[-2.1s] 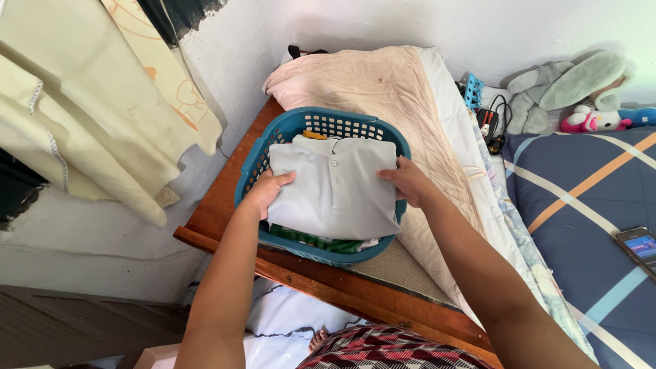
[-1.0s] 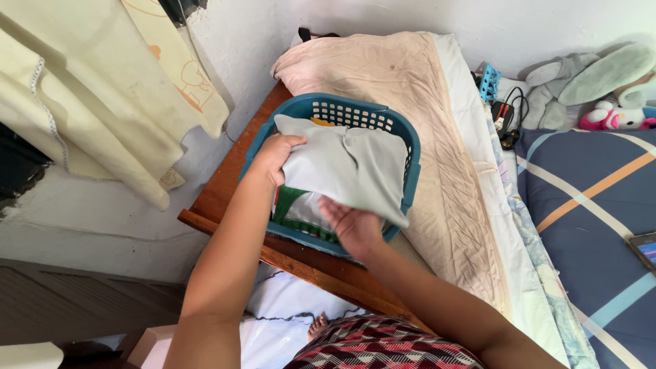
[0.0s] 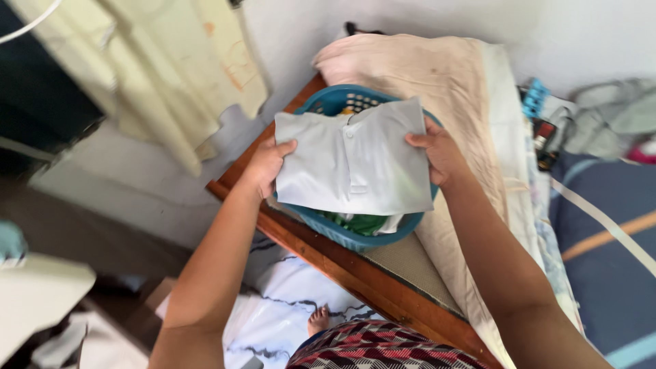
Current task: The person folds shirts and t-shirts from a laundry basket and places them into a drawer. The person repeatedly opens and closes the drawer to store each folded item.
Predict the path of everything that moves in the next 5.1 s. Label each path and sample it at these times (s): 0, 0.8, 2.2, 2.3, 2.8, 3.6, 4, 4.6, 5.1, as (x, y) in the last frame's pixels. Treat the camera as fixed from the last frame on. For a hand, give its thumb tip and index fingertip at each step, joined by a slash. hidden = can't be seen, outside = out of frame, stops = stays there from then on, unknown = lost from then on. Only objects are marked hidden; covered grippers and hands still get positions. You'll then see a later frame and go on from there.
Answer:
light blue-grey polo shirt: (353, 162) outside (68, 343) (61, 344) (66, 336) (56, 345) (44, 347) (7, 356) (51, 335)
left hand: (297, 142)/(300, 138) outside (6, 354)/(20, 345) (0, 355)/(9, 343) outside (42, 337)/outside (84, 368)/(72, 324) outside outside
right hand: (407, 138)/(403, 115) (52, 272)/(28, 229) (109, 258)/(103, 230) (99, 260)/(89, 229) (102, 240)/(80, 226) (104, 267)/(82, 247) (108, 247)/(88, 233) (157, 283)/(155, 282) (97, 248)/(96, 242)

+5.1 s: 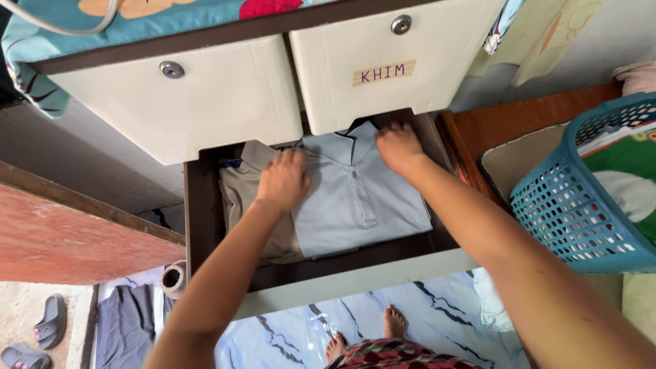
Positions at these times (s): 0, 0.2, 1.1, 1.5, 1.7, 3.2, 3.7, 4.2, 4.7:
light blue-grey polo shirt: (358, 193) (360, 198) (355, 199) (341, 192) (329, 194) (316, 192) (316, 192) (316, 192) hidden
grey drawer with KHIM label: (333, 285) (333, 285) (333, 285) (333, 285) (333, 285) (333, 285) (297, 265) (303, 176) (305, 168)
left hand: (306, 179)/(298, 157) (299, 160)/(285, 152) (329, 174)/(311, 141) (275, 184)/(270, 158) (272, 178)/(265, 153) (221, 259)/(198, 228) (186, 271)/(156, 232) (230, 175)/(174, 137) (226, 162)/(183, 137)
right hand: (387, 146)/(385, 140) (387, 143)/(387, 142) (360, 152)/(376, 122) (343, 161)/(342, 137) (310, 166)/(299, 156) (351, 225)/(339, 182) (407, 262)/(416, 224) (378, 159)/(415, 93) (370, 147)/(409, 98)

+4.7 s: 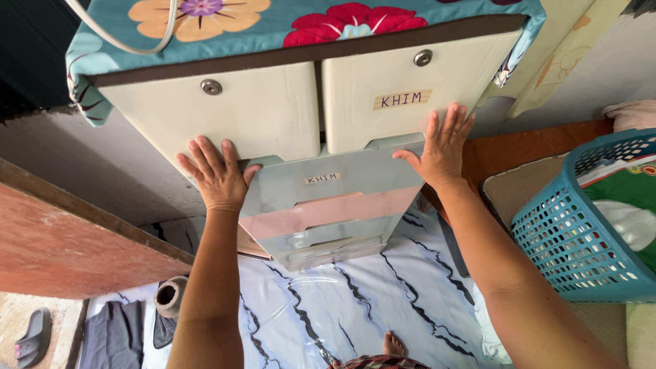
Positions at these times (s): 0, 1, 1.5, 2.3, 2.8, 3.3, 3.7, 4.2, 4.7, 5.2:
green t-shirt with logo: (625, 207) (625, 207) (625, 207) (625, 207) outside outside outside outside outside outside
left hand: (260, 166)/(226, 140) (365, 225)/(356, 191) (480, 283)/(502, 250) (625, 280)/(637, 254) (637, 194)/outside (646, 211)/outside (637, 200)/(650, 192) (654, 194)/(640, 195) (648, 208)/(639, 198) (636, 187)/(633, 186)
right hand: (395, 157)/(436, 113) (446, 216)/(471, 179) (589, 314)/(642, 286) outside outside outside outside outside outside outside

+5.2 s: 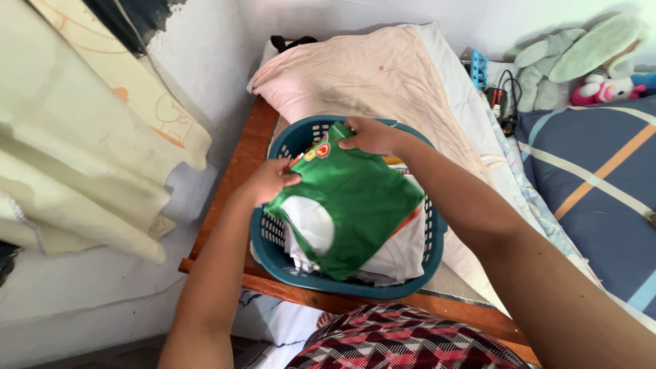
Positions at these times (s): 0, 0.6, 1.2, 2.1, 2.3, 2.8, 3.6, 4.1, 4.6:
green t-shirt with logo: (346, 205) (362, 206) (369, 200) (363, 195) (365, 191) (369, 216) (374, 200) stops
left hand: (301, 180)/(301, 175) (350, 142)/(354, 129) (303, 203)/(303, 218) (299, 168)/(296, 156) (302, 163)/(301, 152) (325, 173)/(312, 156) (317, 214)/(297, 188) outside outside
right hand: (342, 150)/(341, 141) (354, 158)/(359, 150) (380, 150)/(385, 138) (424, 162)/(410, 157) (438, 186)/(427, 172) (410, 187)/(423, 162) (342, 200)/(350, 158) (250, 316)/(228, 273) outside

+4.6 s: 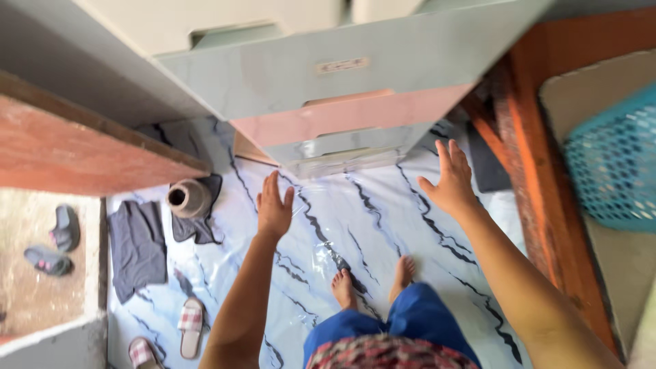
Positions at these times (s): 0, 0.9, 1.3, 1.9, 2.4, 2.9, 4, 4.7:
plain grey drawer: (346, 142) (343, 159) (347, 208) (358, 242) (385, 259) stops
left hand: (292, 190)/(275, 172) (263, 170)/(247, 154) (272, 223)/(251, 211) (283, 257)/(268, 247) (298, 261)/(279, 227) (438, 231)/(448, 198) outside outside
right hand: (420, 179)/(440, 141) (418, 156)/(434, 132) (422, 211)/(439, 192) (429, 236)/(444, 221) (449, 242)/(462, 220) (643, 299)/outside outside outside

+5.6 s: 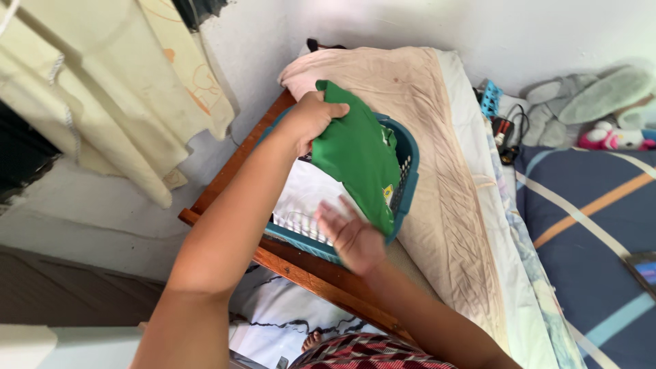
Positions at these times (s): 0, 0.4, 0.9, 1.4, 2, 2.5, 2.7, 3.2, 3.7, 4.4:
green t-shirt with logo: (356, 157) (251, 191) outside outside outside outside outside outside outside hidden
left hand: (346, 108)/(349, 106) (212, 156)/(220, 147) outside outside outside outside outside outside outside outside
right hand: (367, 202)/(337, 194) (315, 156)/(301, 152) (175, 309)/(169, 295) outside outside outside/(176, 353) (172, 368)/(167, 350) (236, 341)/(232, 317) (224, 310)/(234, 293) (175, 307)/(168, 284)

